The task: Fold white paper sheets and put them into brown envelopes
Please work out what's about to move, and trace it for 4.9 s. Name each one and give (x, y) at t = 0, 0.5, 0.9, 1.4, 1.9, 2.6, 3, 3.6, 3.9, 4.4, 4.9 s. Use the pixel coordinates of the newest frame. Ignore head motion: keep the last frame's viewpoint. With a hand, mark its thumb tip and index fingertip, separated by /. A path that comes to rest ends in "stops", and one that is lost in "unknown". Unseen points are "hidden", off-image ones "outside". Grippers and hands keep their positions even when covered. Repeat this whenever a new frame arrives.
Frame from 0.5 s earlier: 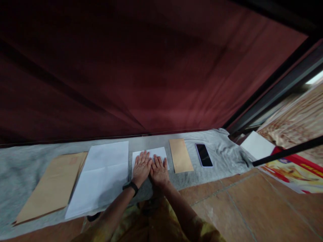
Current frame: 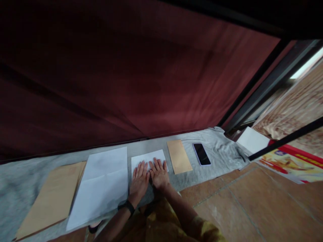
left hand: (147, 175)/(146, 165) (152, 183)/(153, 172) (153, 184)/(154, 172) (153, 184)/(153, 172) (150, 185)/(145, 173) (147, 165)/(141, 158) (144, 167)/(139, 159) (154, 184)/(153, 173) stops
right hand: (150, 171)/(149, 163) (155, 168)/(156, 160) (150, 162)/(150, 155) (152, 164)/(153, 155) (152, 170)/(154, 159) (152, 170)/(154, 159) (152, 169)/(154, 159) (155, 168)/(156, 159) (154, 166)/(155, 157) (154, 162)/(154, 154) (153, 171)/(151, 162)

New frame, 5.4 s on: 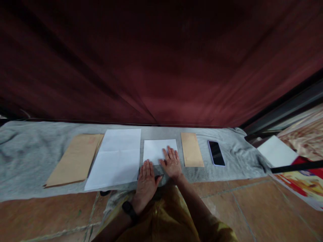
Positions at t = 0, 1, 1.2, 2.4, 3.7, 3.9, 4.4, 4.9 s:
left hand: (160, 176)/(151, 163) (157, 151)/(152, 142) (156, 152)/(152, 143) (163, 172)/(164, 160) (163, 172)/(164, 160) (162, 172)/(163, 160) (158, 169)/(158, 157) (158, 176)/(160, 165)
right hand: (161, 160)/(164, 150) (161, 161)/(164, 150) (162, 160)/(164, 150) (162, 152)/(162, 145) (166, 141)/(166, 139) (168, 142)/(167, 141) (174, 147)/(174, 149) unknown

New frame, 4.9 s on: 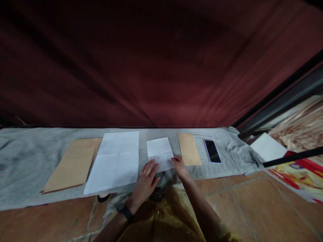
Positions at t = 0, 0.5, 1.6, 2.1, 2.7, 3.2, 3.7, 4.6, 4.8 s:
left hand: (157, 177)/(159, 165) (147, 176)/(156, 167) (148, 177)/(157, 166) (148, 177)/(156, 166) (149, 177)/(157, 167) (146, 183)/(154, 174) (158, 170)/(158, 159) (152, 178)/(162, 168) (153, 177)/(162, 167)

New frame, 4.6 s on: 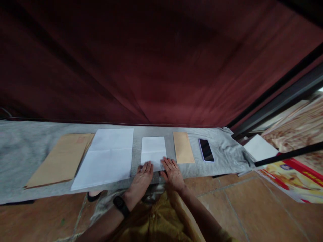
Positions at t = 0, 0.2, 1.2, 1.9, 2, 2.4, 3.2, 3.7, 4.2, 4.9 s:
folded white paper sheet: (153, 153) (153, 154) (154, 163) (150, 163) (150, 163) (150, 165) (149, 155) stops
left hand: (145, 175)/(155, 165) (145, 174)/(155, 164) (136, 180)/(145, 171) (131, 180)/(143, 169) (131, 181)/(144, 170) (131, 183)/(147, 173) (140, 161)/(138, 158) (139, 159)/(138, 154) (138, 158)/(140, 154) (139, 157)/(140, 152)
right hand: (162, 172)/(161, 161) (162, 172)/(161, 161) (168, 170)/(160, 169) (165, 172)/(157, 168) (166, 173)/(157, 170) (164, 177)/(155, 172) (161, 158)/(160, 161) (161, 155)/(161, 158) (161, 154)/(160, 156) (162, 152)/(162, 155)

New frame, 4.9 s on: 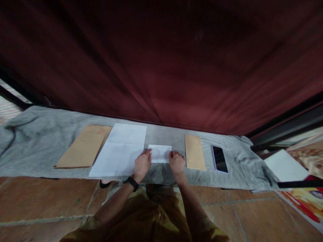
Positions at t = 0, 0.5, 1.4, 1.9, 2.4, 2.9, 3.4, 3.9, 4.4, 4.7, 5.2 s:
left hand: (150, 155)/(151, 150) (150, 154)/(152, 150) (150, 155)/(152, 150) (149, 157)/(152, 151) (164, 169)/(162, 157) (166, 173)/(165, 159) (164, 173)/(162, 160) (161, 170)/(160, 157) (159, 162)/(157, 150) (161, 156)/(156, 146) (160, 156)/(154, 147)
right hand: (172, 153)/(172, 156) (173, 152)/(173, 156) (172, 152)/(173, 156) (172, 152)/(173, 155) (172, 153)/(173, 155) (173, 152)/(174, 154) (156, 157)/(156, 150) (161, 155)/(163, 147) (162, 155)/(166, 147) (164, 155)/(166, 146) (165, 155)/(171, 147)

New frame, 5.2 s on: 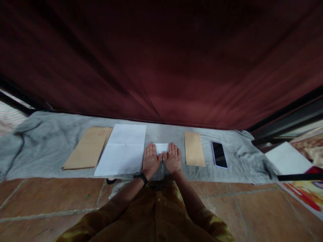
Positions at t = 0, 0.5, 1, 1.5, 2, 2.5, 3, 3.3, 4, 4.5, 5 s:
folded white paper sheet: (161, 151) (162, 151) (160, 150) (159, 151) (159, 150) (160, 150) (158, 138) (155, 142) (158, 147) (159, 149) (162, 150)
left hand: (160, 154)/(154, 146) (163, 157)/(158, 146) (158, 156)/(158, 146) (159, 161)/(157, 151) (153, 160)/(157, 153) (153, 159)/(158, 152) (148, 143)/(151, 142) (153, 147)/(153, 147) (152, 146)/(149, 149) (151, 145)/(148, 146) (154, 157)/(152, 159)
right hand: (165, 153)/(170, 145) (168, 153)/(172, 145) (161, 153)/(163, 146) (166, 153)/(168, 145) (166, 153)/(169, 145) (162, 160)/(159, 152) (177, 144)/(174, 140) (164, 148)/(163, 151) (167, 151)/(168, 153) (167, 152)/(169, 155) (172, 143)/(171, 145)

